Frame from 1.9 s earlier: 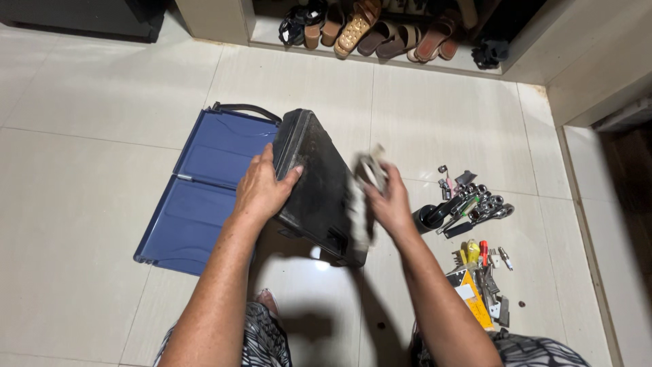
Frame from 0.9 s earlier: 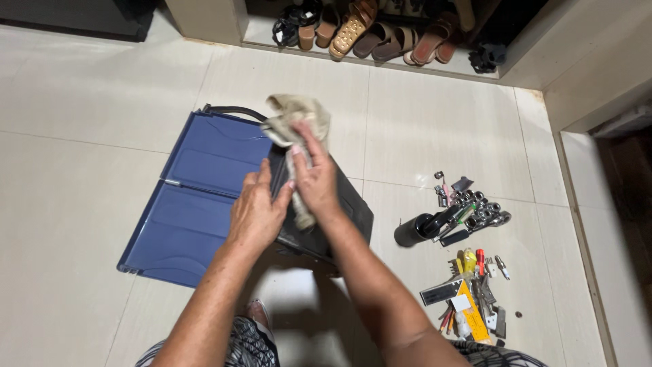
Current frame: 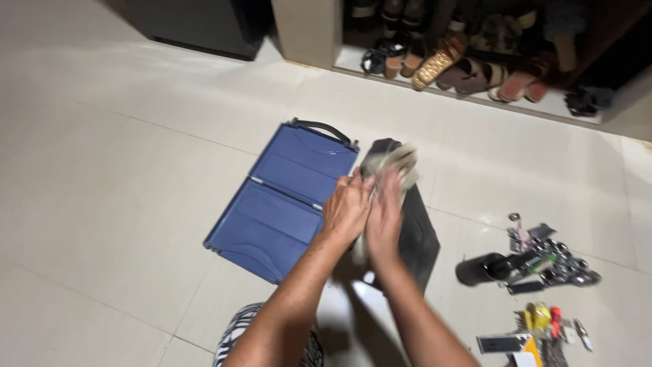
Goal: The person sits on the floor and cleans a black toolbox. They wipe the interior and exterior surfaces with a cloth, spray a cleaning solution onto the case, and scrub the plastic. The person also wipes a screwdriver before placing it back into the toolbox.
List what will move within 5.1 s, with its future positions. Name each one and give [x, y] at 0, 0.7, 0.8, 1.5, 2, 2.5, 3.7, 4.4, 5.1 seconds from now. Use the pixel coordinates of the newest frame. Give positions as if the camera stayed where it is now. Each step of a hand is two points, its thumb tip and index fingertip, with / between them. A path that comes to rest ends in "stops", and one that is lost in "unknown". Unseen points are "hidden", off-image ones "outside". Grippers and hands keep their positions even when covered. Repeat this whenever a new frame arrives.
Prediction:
black plastic toolbox: [403, 214] [392, 221] [394, 224] [397, 218] [392, 220] [394, 222] [396, 219] [426, 227] [390, 196]
beige cleaning cloth: [387, 173] [441, 267] [441, 273] [432, 301] [424, 286] [369, 237] [419, 242] [489, 163] [449, 210]
left hand: [370, 180]/[356, 169] [367, 211]/[341, 180] [366, 210]/[341, 179] [364, 204]/[339, 176] [365, 208]/[338, 180] [352, 180]/[347, 189] [379, 221]/[342, 180] [403, 241]/[396, 183] [368, 173]/[363, 170]
right hand: [381, 195]/[389, 171] [434, 262]/[441, 258] [435, 267]/[440, 263] [409, 280]/[418, 272] [418, 285]/[425, 276] [357, 256]/[363, 229] [413, 248]/[425, 236] [483, 167]/[488, 148] [386, 242]/[434, 213]

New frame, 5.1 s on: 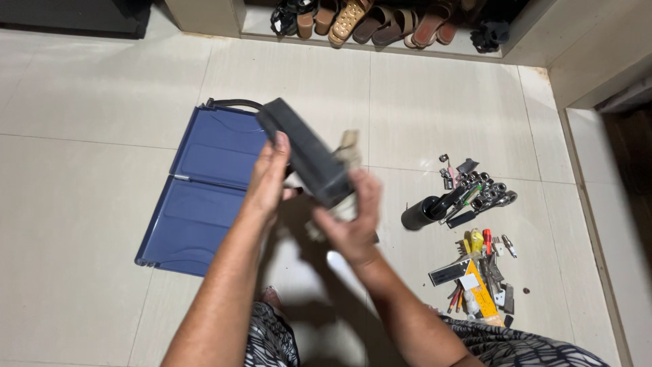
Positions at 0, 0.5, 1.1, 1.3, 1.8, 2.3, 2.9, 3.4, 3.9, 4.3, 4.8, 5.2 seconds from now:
black plastic toolbox: [309, 158] [298, 181] [296, 185] [301, 185] [315, 186] [306, 181] stops
beige cleaning cloth: [346, 163] [344, 199] [309, 171] [361, 210] [424, 295] stops
black spray bottle: [428, 210] [428, 210] [428, 210] [428, 210] [433, 212] [430, 201] [403, 265] [384, 262] [397, 257] [418, 265] [404, 270] [382, 244]
left hand: [280, 139]/[280, 136] [271, 165]/[256, 154] [280, 178]/[257, 159] [282, 178]/[264, 160] [290, 177]/[273, 161] [280, 174]/[258, 156] [287, 159]/[264, 149] [265, 140]/[259, 150] [289, 167]/[264, 152] [286, 168]/[266, 153] stops
right hand: [314, 206]/[351, 166] [343, 200]/[340, 191] [311, 192]/[308, 176] [358, 208]/[357, 199] [413, 216]/[466, 213] [438, 181]/[450, 168] [382, 243]/[375, 216] [366, 236]/[367, 221] [373, 224]/[377, 212] [397, 228]/[403, 217] [384, 236]/[388, 226] [364, 214]/[368, 192]

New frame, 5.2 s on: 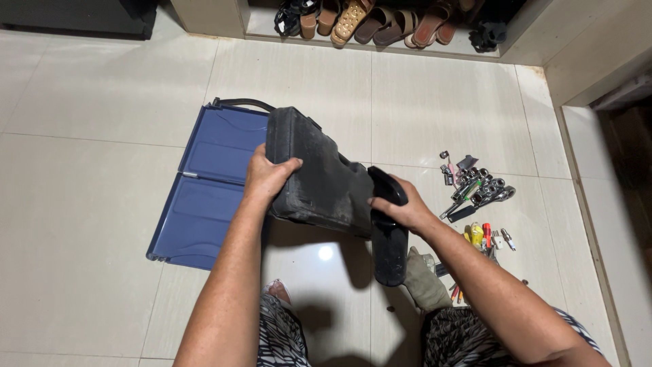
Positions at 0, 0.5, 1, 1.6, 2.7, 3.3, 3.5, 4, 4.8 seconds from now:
beige cleaning cloth: [424, 282] [424, 282] [424, 282] [424, 282] [424, 282] [424, 282] [424, 282] [418, 254] [355, 188]
black spray bottle: [388, 230] [375, 256] [426, 265] [408, 219] [431, 200] [417, 196] [411, 193] stops
left hand: [299, 162]/[280, 147] [304, 149]/[284, 146] [303, 162]/[280, 146] [309, 183]/[294, 147] [293, 166]/[274, 149] [294, 167]/[275, 153] [293, 165]/[274, 151] [289, 168]/[273, 154] [291, 170]/[271, 157]
right hand: [370, 204]/[373, 184] [351, 244]/[345, 225] [395, 244]/[394, 229] [387, 202]/[384, 182] [422, 197]/[449, 187] [431, 203]/[447, 197] [439, 212]/[450, 212] [416, 267]/[421, 247] [353, 190]/[358, 182]

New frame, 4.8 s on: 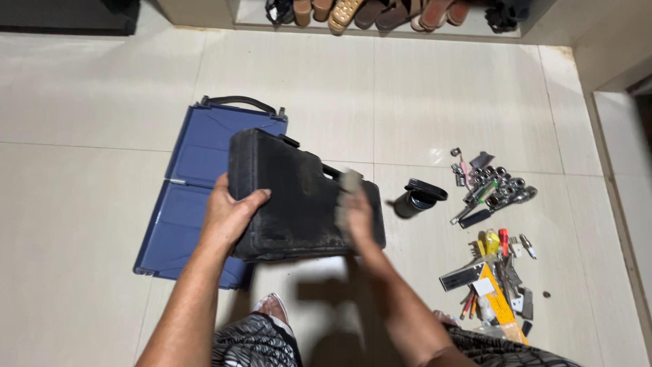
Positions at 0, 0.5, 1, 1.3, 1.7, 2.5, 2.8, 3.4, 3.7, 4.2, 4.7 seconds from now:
black plastic toolbox: [302, 200] [298, 200] [296, 203] [297, 203] [294, 201] [301, 205] [298, 203] [310, 208] [298, 207] [296, 219] [302, 219]
beige cleaning cloth: [347, 202] [350, 193] [309, 197] [318, 210] [359, 227] [258, 209] [241, 138] [256, 177] [268, 235] [343, 195] [364, 214]
left hand: [267, 192]/[246, 174] [258, 195]/[237, 180] [256, 193]/[241, 182] [253, 193]/[238, 181] [252, 193]/[231, 179] [221, 166]/[237, 165] [216, 164]/[237, 163] [232, 162]/[246, 163] [275, 198]/[229, 162] [260, 226]/[235, 185] [240, 233]/[215, 186]
right hand: [349, 196]/[355, 184] [353, 196]/[353, 183] [330, 198]/[321, 191] [336, 218]/[334, 202] [355, 216]/[359, 206] [260, 233]/[273, 196] [245, 150]/[256, 109] [262, 187]/[279, 149] [271, 253]/[274, 221] [349, 194]/[353, 176] [368, 202]/[367, 184]

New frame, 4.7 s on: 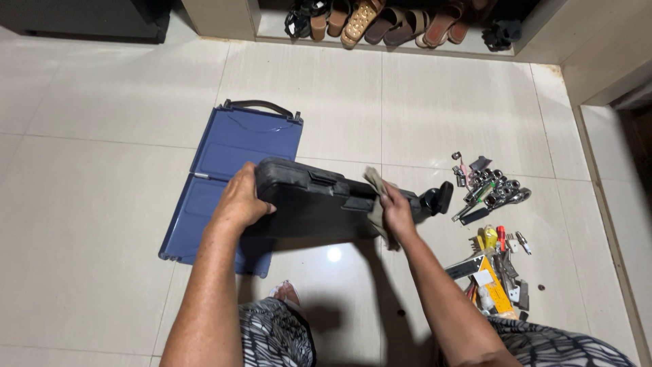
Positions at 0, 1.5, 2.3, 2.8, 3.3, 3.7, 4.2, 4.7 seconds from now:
black plastic toolbox: [328, 201] [313, 208] [312, 211] [314, 204] [302, 201] [320, 199] [325, 199] [318, 203]
beige cleaning cloth: [379, 204] [403, 211] [411, 214] [399, 211] [337, 182] [280, 176] [275, 176] [326, 205]
left hand: [275, 211]/[254, 171] [249, 220]/[236, 184] [248, 221]/[234, 184] [250, 220]/[235, 180] [266, 208]/[254, 162] [277, 203]/[263, 166] [284, 197]/[269, 168] [275, 213]/[260, 179]
right hand: [382, 194]/[381, 178] [401, 222]/[411, 195] [406, 234]/[416, 216] [400, 221]/[399, 203] [346, 191]/[337, 170] [301, 203]/[276, 181] [292, 203]/[271, 176] [342, 227]/[330, 201]

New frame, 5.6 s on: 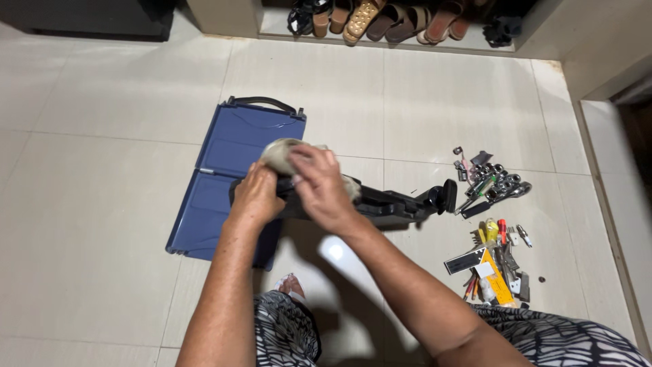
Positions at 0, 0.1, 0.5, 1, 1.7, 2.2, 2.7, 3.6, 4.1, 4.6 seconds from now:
black plastic toolbox: [331, 199] [333, 199] [333, 196] [330, 198] [329, 196] [327, 197] [329, 198] [331, 178] [367, 215] [367, 215]
beige cleaning cloth: [288, 158] [291, 159] [379, 188] [373, 202] [364, 206] [376, 217] [353, 209] [330, 213] [366, 231] [380, 209]
left hand: [276, 200]/[275, 163] [273, 200]/[275, 170] [276, 206]/[272, 173] [274, 207]/[261, 175] [272, 208]/[262, 176] [272, 209]/[261, 177] [273, 208]/[258, 175] [281, 154]/[264, 139] [315, 180]/[279, 158] [331, 210]/[324, 206]
right hand: [303, 178]/[296, 157] [306, 179]/[300, 161] [384, 187]/[382, 184] [372, 215]/[372, 193] [366, 221]/[364, 196] [358, 214]/[355, 196] [353, 221]/[363, 198] [334, 233]/[332, 206] [357, 237]/[370, 226] [368, 224]/[384, 206]

